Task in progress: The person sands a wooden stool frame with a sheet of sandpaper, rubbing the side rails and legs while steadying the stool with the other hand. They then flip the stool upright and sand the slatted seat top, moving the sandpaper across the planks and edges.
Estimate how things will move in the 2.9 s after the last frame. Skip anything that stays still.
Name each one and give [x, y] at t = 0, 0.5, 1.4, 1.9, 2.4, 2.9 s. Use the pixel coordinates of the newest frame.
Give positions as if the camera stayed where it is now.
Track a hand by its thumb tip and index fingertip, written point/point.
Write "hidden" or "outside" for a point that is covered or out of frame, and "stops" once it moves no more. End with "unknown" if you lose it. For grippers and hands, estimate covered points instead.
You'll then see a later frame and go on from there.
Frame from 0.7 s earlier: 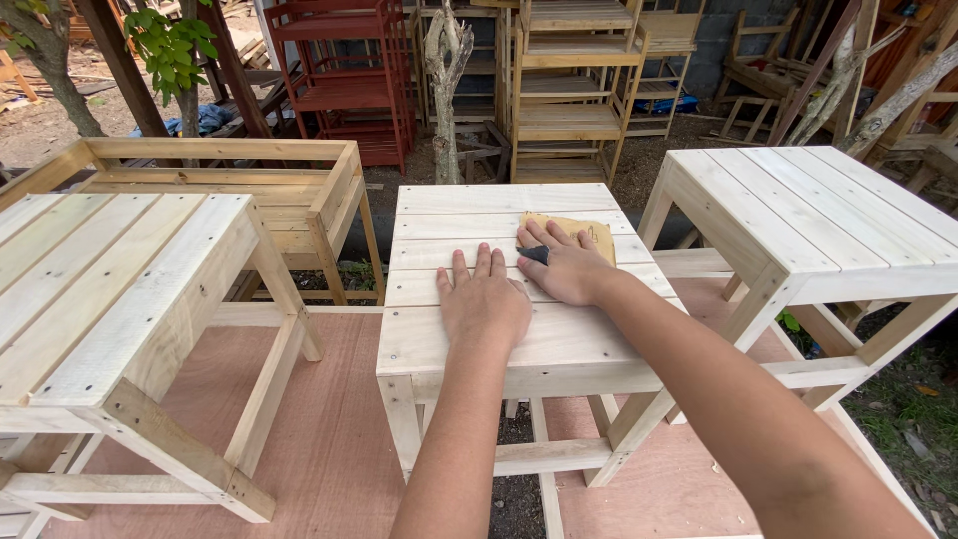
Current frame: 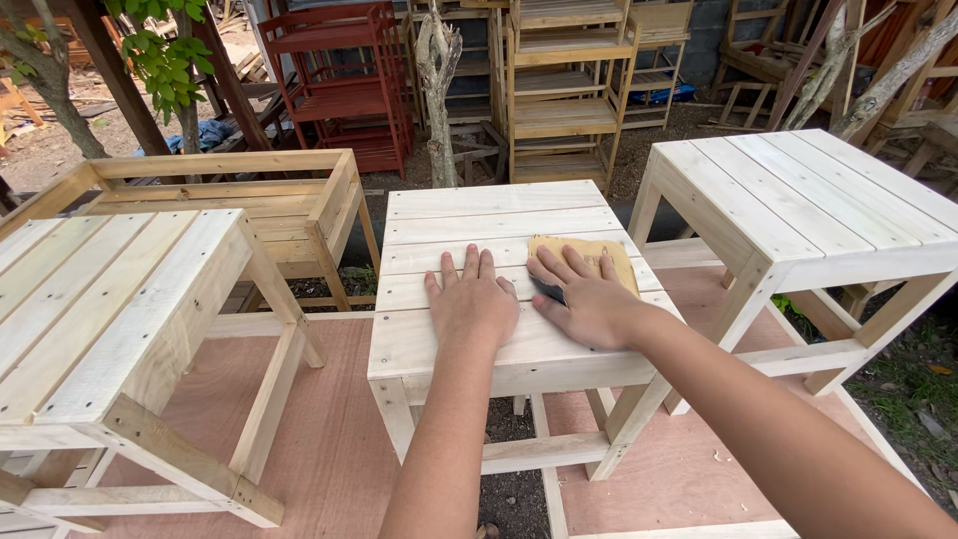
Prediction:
yellow sandpaper sheet: [584, 266] [599, 261] [610, 264] [644, 307] stops
right hand: [535, 298]/[532, 259] [553, 290]/[550, 252] [594, 293]/[596, 257] [607, 343]/[604, 294] [610, 350]/[601, 299] [614, 353]/[602, 301]

